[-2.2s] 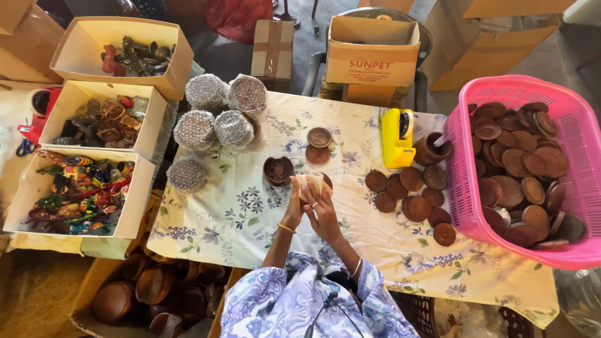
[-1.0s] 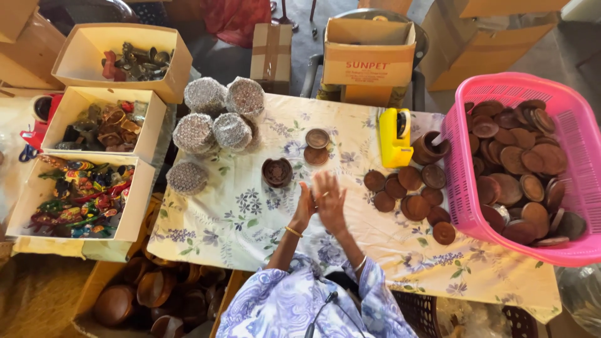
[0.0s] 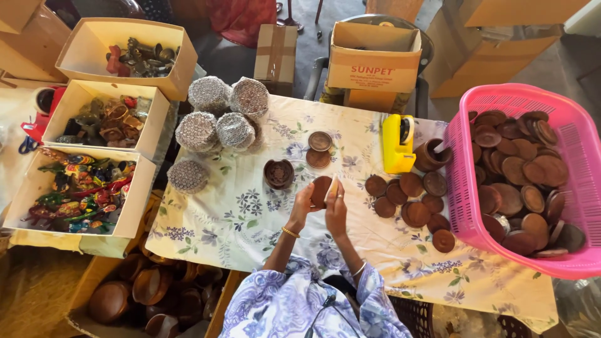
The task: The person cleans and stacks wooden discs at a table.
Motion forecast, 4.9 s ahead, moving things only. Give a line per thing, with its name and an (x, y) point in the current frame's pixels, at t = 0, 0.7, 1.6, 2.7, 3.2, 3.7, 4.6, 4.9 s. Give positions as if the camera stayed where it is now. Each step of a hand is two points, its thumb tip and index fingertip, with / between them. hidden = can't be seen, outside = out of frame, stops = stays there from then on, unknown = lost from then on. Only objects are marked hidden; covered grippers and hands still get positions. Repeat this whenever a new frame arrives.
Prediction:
dark brown wooden disc: (321, 191) (319, 192) (323, 192) (321, 210) (320, 211) (325, 214) (316, 186) (290, 188)
small pale piece of sandpaper: (332, 190) (327, 187) (336, 193) (326, 194) (322, 194) (323, 197) (330, 189) (308, 195)
left hand: (309, 184)/(322, 186) (318, 189)/(324, 182) (321, 198)/(322, 185) (318, 193)/(323, 197) (319, 196)/(323, 202) (320, 201)/(323, 206) (310, 185)/(317, 181) (286, 185)/(301, 178)
right hand: (332, 193)/(336, 180) (329, 186)/(334, 170) (340, 186)/(331, 187) (330, 198)/(322, 187) (331, 193)/(321, 188) (332, 201)/(320, 192) (324, 196)/(338, 180) (313, 203)/(319, 184)

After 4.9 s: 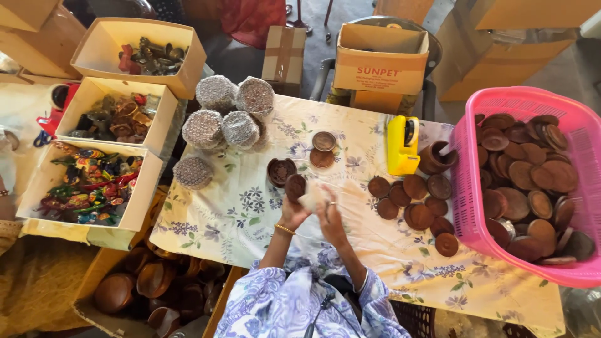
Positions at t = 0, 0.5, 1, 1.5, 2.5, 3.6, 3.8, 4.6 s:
dark brown wooden disc: (296, 189) (319, 197) (320, 197) (321, 202) (320, 206) (319, 207) (317, 206) (318, 200)
small pale piece of sandpaper: (314, 196) (324, 188) (313, 204) (313, 203) (320, 199) (317, 201) (316, 196) (318, 206)
left hand: (292, 186)/(308, 180) (311, 186)/(328, 182) (303, 185)/(331, 185) (305, 195)/(323, 192) (309, 197)/(326, 197) (306, 197)/(324, 197) (306, 197)/(323, 199) (302, 193)/(325, 194)
right hand: (318, 205)/(325, 186) (329, 194)/(328, 184) (308, 212)/(308, 203) (315, 208)/(311, 201) (326, 204)/(322, 202) (321, 203)/(316, 200) (322, 201)/(315, 198) (319, 210)/(317, 204)

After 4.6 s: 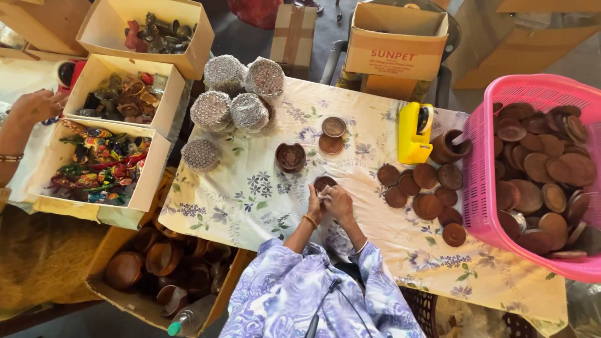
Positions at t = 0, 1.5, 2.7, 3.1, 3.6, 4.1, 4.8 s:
small pale piece of sandpaper: (324, 194) (326, 195) (328, 189) (330, 188) (329, 188) (334, 187) (332, 180)
left hand: (308, 180)/(331, 181) (309, 182)/(326, 187) (319, 187)/(331, 192) (338, 207)/(335, 192) (337, 207)/(335, 195) (334, 206)/(331, 190) (329, 197)/(327, 183)
right hand: (325, 197)/(324, 192) (324, 199)/(320, 190) (327, 193)/(324, 186) (332, 191)/(328, 186) (331, 191)/(327, 186) (332, 186)/(333, 176) (331, 182)/(330, 168)

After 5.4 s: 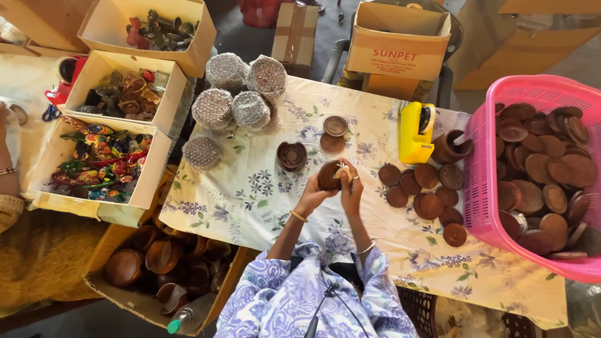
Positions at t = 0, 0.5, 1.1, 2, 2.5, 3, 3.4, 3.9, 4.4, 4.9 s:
dark brown wooden disc: (331, 177) (335, 199) (328, 174) (316, 171) (320, 174) (327, 180) (325, 198) (335, 184) (333, 177) (336, 196)
small pale piece of sandpaper: (342, 172) (332, 182) (337, 172) (323, 179) (329, 178) (334, 178) (326, 185) (343, 183) (340, 176) (337, 182)
left hand: (337, 191)/(337, 172) (333, 211)/(340, 185) (314, 164)/(332, 162) (302, 165)/(310, 164) (306, 167)/(315, 164) (318, 169)/(326, 169) (322, 171)/(330, 185) (326, 169)/(339, 177) (320, 169)/(330, 170) (334, 177)/(339, 186)
right hand: (343, 171)/(344, 159) (334, 180)/(325, 173) (339, 174)/(348, 157) (322, 183)/(333, 165) (332, 182)/(338, 164) (339, 180)/(340, 164) (333, 188)/(327, 171) (348, 185)/(346, 167) (344, 180)/(352, 162) (344, 187)/(339, 171)

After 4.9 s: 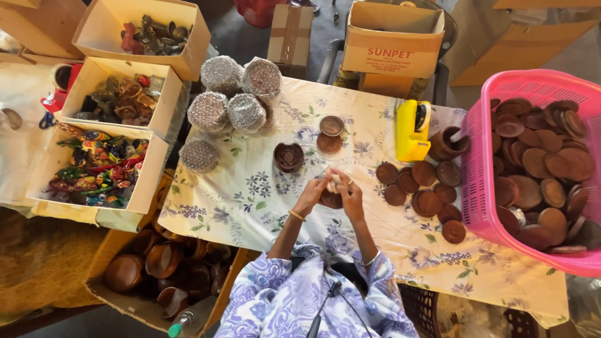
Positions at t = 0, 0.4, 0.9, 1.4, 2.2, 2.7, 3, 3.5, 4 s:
dark brown wooden disc: (332, 195) (323, 167) (331, 184) (332, 172) (316, 177) (325, 185) (333, 182) (330, 179) (327, 181)
small pale piece of sandpaper: (332, 181) (326, 181) (337, 176) (318, 175) (340, 186) (330, 177) (327, 179) (328, 177) (328, 174)
left hand: (329, 177)/(335, 185) (309, 165)/(323, 161) (320, 173)/(332, 176) (296, 163)/(320, 161) (307, 169)/(318, 169) (312, 168)/(336, 174) (308, 168)/(332, 178) (308, 169)/(329, 172) (306, 169)/(327, 173)
right hand: (339, 186)/(334, 170) (319, 192)/(334, 166) (347, 191)/(345, 167) (316, 194)/(312, 173) (351, 184)/(343, 179) (328, 190)/(323, 177) (327, 196)/(322, 175) (326, 194)/(319, 175) (330, 190)/(325, 171)

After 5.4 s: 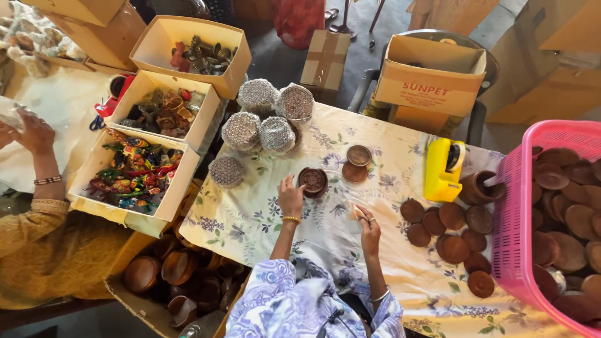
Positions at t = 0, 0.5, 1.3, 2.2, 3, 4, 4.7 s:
small pale piece of sandpaper: (357, 212) (356, 213) (357, 214) (357, 217) (370, 231) (357, 206) (362, 207)
wooden disc with pale rim: (359, 156) (359, 156) (359, 156) (352, 151) (343, 202) (360, 207) hidden
left hand: (304, 186)/(292, 174) (323, 206)/(303, 173) (306, 196)/(311, 165) (354, 180)/(353, 150) (351, 213)/(345, 197) (340, 199)/(362, 206) (345, 199)/(365, 203)
right hand: (362, 218)/(359, 206) (359, 218)/(356, 205) (360, 219)/(357, 206) (363, 221)/(361, 209) (379, 233)/(380, 219) (354, 220)/(356, 200) (355, 213)/(367, 195)

